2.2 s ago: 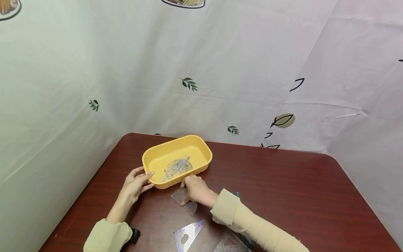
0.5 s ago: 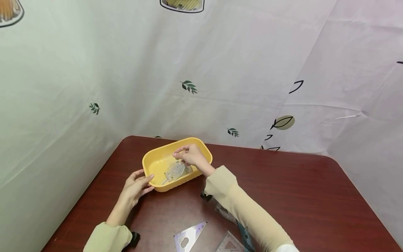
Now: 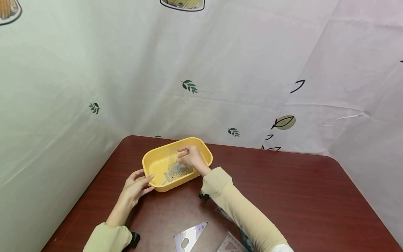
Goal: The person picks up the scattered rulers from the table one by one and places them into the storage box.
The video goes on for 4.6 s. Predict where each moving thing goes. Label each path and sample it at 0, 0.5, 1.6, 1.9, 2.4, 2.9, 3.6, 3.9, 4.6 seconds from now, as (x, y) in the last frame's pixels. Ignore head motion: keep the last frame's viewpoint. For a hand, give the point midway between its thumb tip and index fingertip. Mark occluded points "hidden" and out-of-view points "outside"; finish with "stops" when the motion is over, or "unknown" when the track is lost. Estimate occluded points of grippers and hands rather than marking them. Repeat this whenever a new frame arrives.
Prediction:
right hand: (173, 157) (174, 163) (172, 166) (172, 164) (174, 170) (174, 191) (185, 229) (185, 242) (187, 243)

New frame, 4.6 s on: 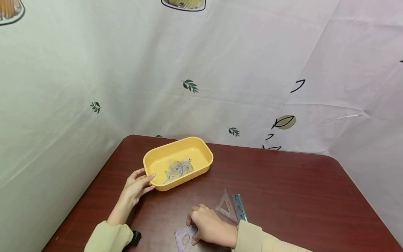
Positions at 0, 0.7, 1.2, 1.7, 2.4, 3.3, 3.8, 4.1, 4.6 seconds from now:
purple triangle ruler: (187, 236) (188, 237) (184, 234) (181, 211) (175, 176) stops
right hand: (188, 241) (186, 239) (183, 232) (179, 211) (174, 176) (169, 168) stops

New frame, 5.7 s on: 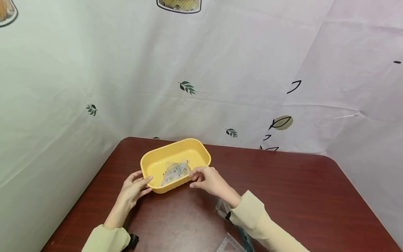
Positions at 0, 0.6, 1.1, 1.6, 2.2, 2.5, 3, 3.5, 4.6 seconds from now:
narrow clear triangle ruler: (222, 209) (222, 209) (222, 209) (225, 207) (225, 206) (223, 203) (211, 189) (196, 177) (181, 164)
right hand: (186, 184) (209, 193) (218, 202) (220, 204) (220, 198) (220, 190) (210, 175) (196, 162) (183, 150)

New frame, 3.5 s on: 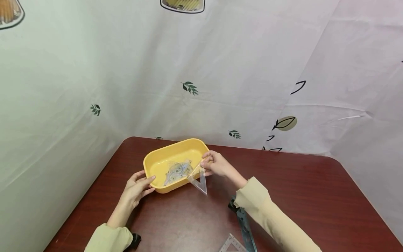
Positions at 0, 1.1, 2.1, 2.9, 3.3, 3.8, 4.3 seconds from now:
narrow clear triangle ruler: (198, 178) (184, 164) (178, 169) stops
right hand: (199, 163) (186, 150) (180, 161) (180, 159) (179, 162) (182, 172) (195, 183)

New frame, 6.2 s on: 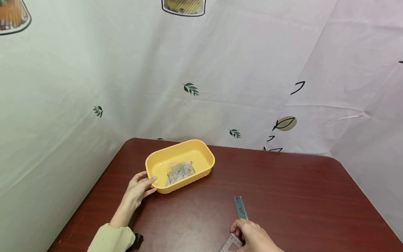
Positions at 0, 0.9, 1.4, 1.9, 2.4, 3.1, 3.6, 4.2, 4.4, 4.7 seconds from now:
wide clear triangle ruler: (233, 245) (233, 246) (228, 245) (220, 215) (210, 195) (196, 173) (190, 166) (184, 166) (183, 168) (182, 169)
right hand: (232, 249) (228, 247) (226, 240) (218, 209) (209, 190) (196, 166) (190, 157) (184, 157) (183, 159) (183, 162)

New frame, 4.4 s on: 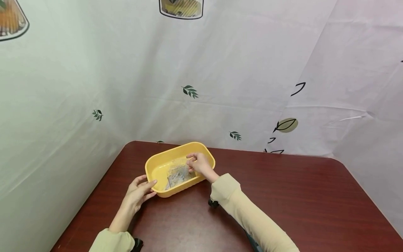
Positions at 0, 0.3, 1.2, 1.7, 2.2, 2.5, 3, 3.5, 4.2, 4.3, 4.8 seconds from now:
blue straight stencil ruler: (252, 240) (252, 240) (252, 240) (252, 240) (252, 240) (252, 240) (252, 240) (249, 231) (250, 230) (250, 230) (237, 216)
right hand: (183, 162) (183, 165) (179, 167) (182, 171) (195, 177) (204, 184) (222, 194) (236, 209) (237, 213) (237, 212) (226, 193)

